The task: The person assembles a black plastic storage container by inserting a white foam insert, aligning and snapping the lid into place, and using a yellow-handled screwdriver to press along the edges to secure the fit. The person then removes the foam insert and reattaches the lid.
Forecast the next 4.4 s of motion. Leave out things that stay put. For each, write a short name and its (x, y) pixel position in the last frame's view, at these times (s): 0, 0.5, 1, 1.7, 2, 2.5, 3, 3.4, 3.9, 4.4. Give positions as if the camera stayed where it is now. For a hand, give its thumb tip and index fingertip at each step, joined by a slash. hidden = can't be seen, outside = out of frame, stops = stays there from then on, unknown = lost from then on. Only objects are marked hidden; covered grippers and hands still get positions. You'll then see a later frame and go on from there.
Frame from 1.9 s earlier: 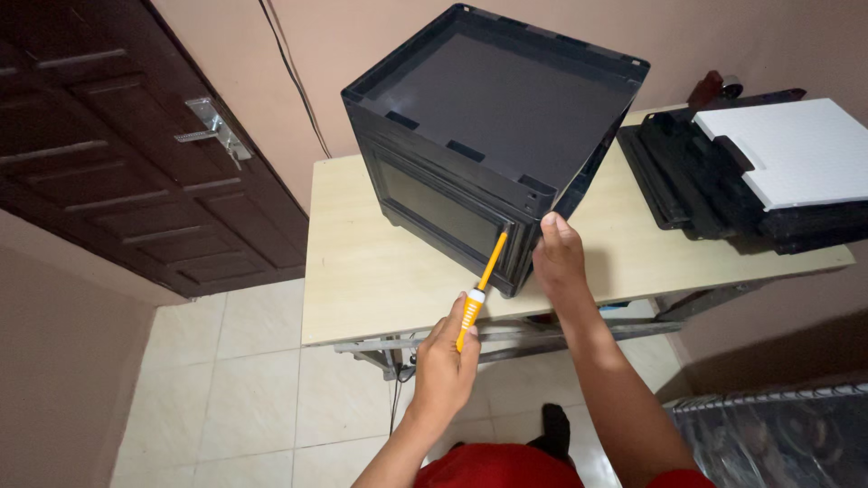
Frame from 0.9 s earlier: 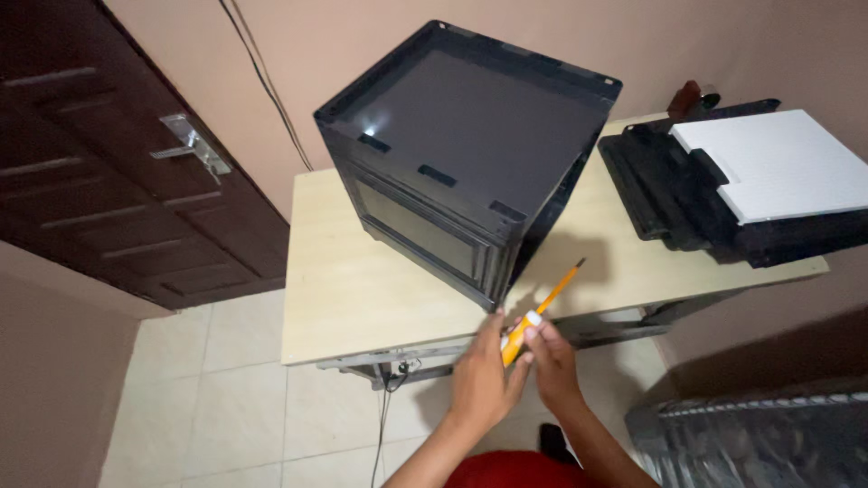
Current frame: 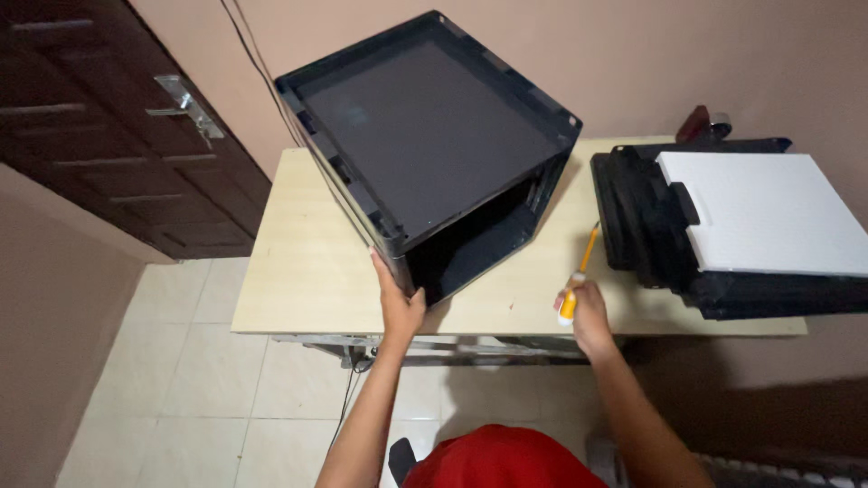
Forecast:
yellow-handled screwdriver: (579, 275) (556, 225) (545, 254) (550, 276) (549, 278) (573, 284) (566, 279) stops
white textured panel with black handle: (762, 213) (762, 213) (762, 213) (762, 213) (762, 213) (762, 213) (778, 216) (768, 209) (737, 174) (499, 303)
left hand: (419, 289)/(369, 249) (368, 281)/(345, 239) (353, 269)/(349, 236) (367, 327)/(316, 291) (392, 357)/(347, 318) (457, 358)/(414, 320) (472, 364)/(428, 327) (463, 374)/(416, 340) (487, 347)/(454, 295) (393, 368)/(404, 346)
right hand: (573, 283)/(569, 283) (520, 235)/(536, 222) (505, 262)/(525, 252) (552, 292)/(556, 283) (549, 290)/(562, 277) (590, 319)/(605, 301) (683, 225)/(709, 215) (688, 224)/(705, 216) (636, 320)/(653, 299) (487, 445)/(474, 425)

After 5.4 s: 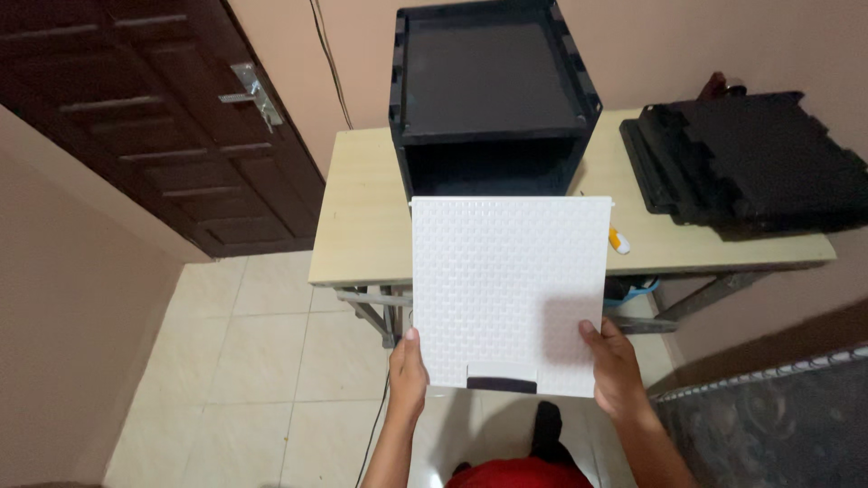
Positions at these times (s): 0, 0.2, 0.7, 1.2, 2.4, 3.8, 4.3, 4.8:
white textured panel with black handle: (510, 294) (507, 295) (483, 272) (504, 292) (476, 328) (525, 316) (520, 328) (515, 346)
left hand: (411, 332)/(436, 332) (438, 329)/(415, 301) (515, 366)/(500, 318) (432, 326)/(444, 313) (397, 337)/(409, 322) (457, 335)/(447, 305) (492, 304)/(488, 261) (506, 298)/(495, 247)
right hand: (585, 324)/(572, 322) (578, 344)/(568, 337) (498, 380)/(495, 355) (507, 375)/(511, 346) (568, 249)/(554, 240) (622, 261)/(620, 249) (608, 278)/(601, 259) (580, 280)/(571, 267)

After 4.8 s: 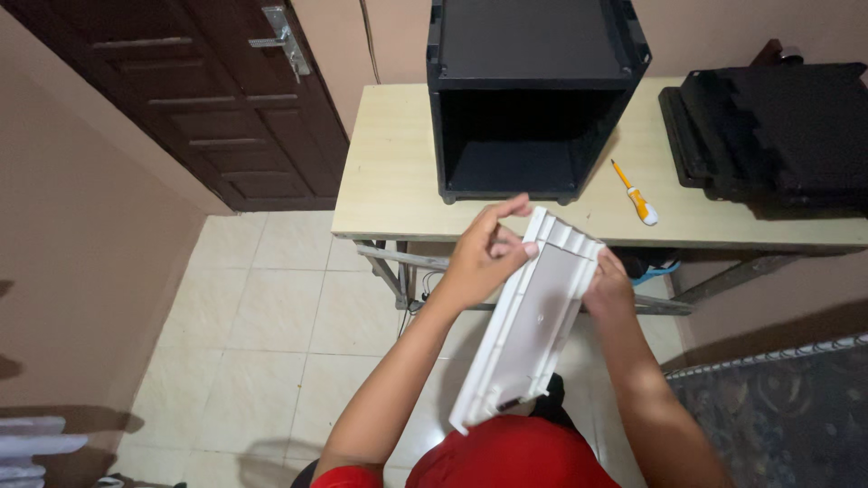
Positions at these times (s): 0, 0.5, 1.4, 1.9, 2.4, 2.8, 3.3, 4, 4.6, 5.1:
white textured panel with black handle: (532, 312) (545, 321) (538, 258) (531, 193) (519, 159) (510, 160) stops
left hand: (530, 251)/(523, 200) (522, 227)/(517, 215) (513, 186)/(500, 163) (467, 135)/(460, 123) (461, 124)/(443, 106) (458, 122)/(439, 102) (458, 121)/(442, 101) (458, 121)/(442, 101) (431, 94)/(428, 46) (430, 90)/(427, 53)
right hand: (602, 252)/(594, 239) (548, 273)/(525, 279) (591, 314)/(597, 283) (580, 212)/(577, 178) (566, 168)/(554, 136) (557, 171)/(548, 135) (552, 175)/(551, 141) (552, 183)/(553, 152) (557, 184)/(559, 160) (555, 176)/(553, 149)

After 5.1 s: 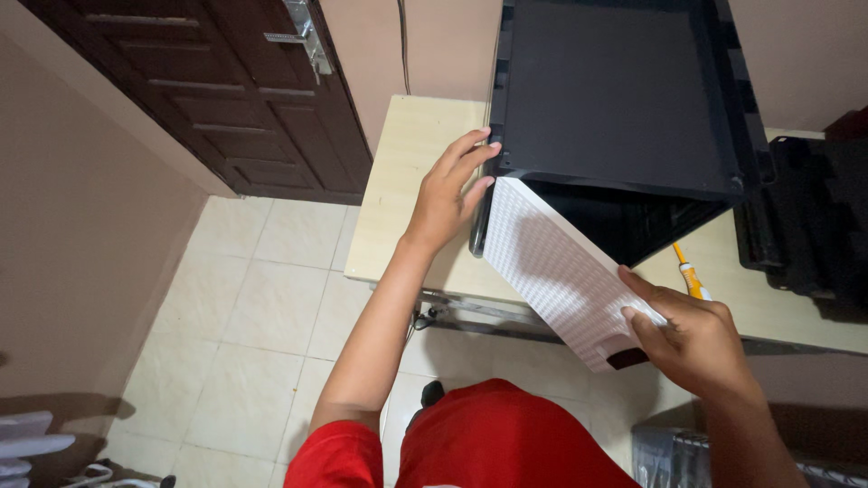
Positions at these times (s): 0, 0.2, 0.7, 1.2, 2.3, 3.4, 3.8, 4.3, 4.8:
white textured panel with black handle: (567, 272) (567, 272) (563, 267) (562, 268) (561, 258) (568, 263) (575, 272) (605, 264) (651, 161)
left hand: (492, 182)/(497, 147) (491, 181)/(496, 145) (491, 178)/(493, 143) (494, 176)/(492, 141) (485, 258)/(488, 254) (493, 261)/(492, 257) (494, 282)/(491, 271) (473, 285)/(476, 269) (563, 284)/(516, 200)
right hand: (628, 311)/(627, 273) (628, 311)/(628, 273) (627, 305)/(628, 271) (623, 308)/(622, 271) (639, 294)/(634, 256) (645, 292)/(634, 252) (650, 285)/(636, 245) (718, 298)/(727, 256) (764, 234)/(782, 196)

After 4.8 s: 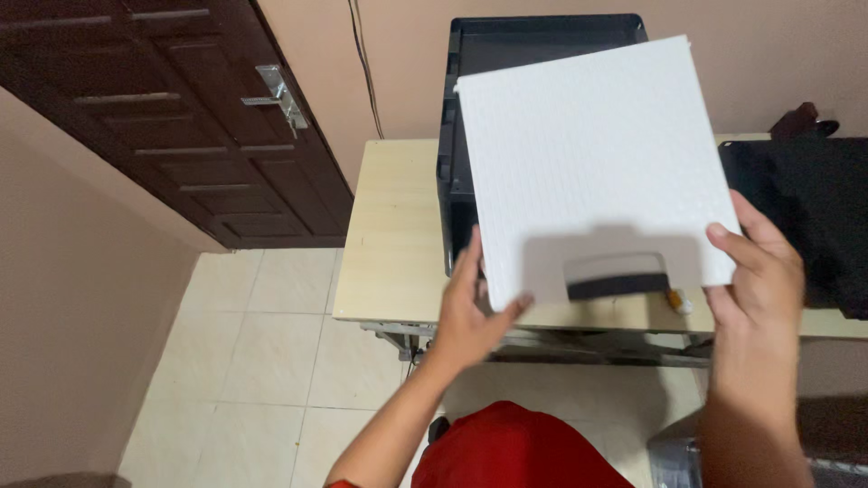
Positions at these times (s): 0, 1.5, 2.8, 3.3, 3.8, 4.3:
yellow-handled screwdriver: (674, 297) (671, 269) (562, 305) (403, 278) (409, 275) (442, 284)
white textured panel with black handle: (597, 174) (584, 144) stops
left hand: (529, 298)/(475, 223) (490, 200)/(436, 191) (543, 328)/(518, 294) (404, 308)/(404, 296) (396, 300)/(398, 285) (426, 307)/(424, 289)
right hand: (711, 230)/(723, 193) (667, 255)/(680, 253) (545, 339)/(539, 319) (458, 260)/(478, 240) (477, 237)/(492, 253) (506, 260)/(516, 242)

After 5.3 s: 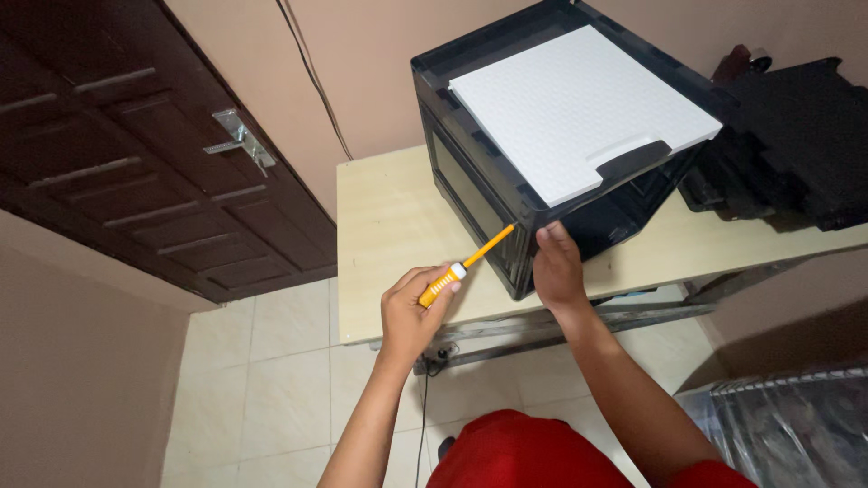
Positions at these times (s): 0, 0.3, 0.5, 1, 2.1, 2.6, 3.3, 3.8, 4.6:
black plastic storage container: (563, 152) (565, 149) (563, 149) (566, 155) (567, 156) (563, 155) (582, 135) (562, 138) (592, 138)
yellow-handled screwdriver: (464, 266) (463, 264) (463, 259) (467, 259) (463, 264) (545, 303) (694, 260) (678, 224) (672, 219)
left hand: (455, 283)/(448, 265) (454, 278)/(447, 262) (451, 272)/(445, 256) (453, 273)/(446, 258) (450, 279)/(444, 263) (531, 327)/(525, 309) (535, 250)/(501, 212) (486, 237)/(463, 200) (509, 217)/(464, 191)
right hand: (544, 229)/(533, 224) (550, 230)/(543, 229) (546, 233)/(533, 231) (542, 233)/(530, 237) (540, 230)/(531, 243) (538, 313)/(535, 295) (687, 256)/(686, 245) (686, 236)/(678, 218) (681, 228)/(678, 210)

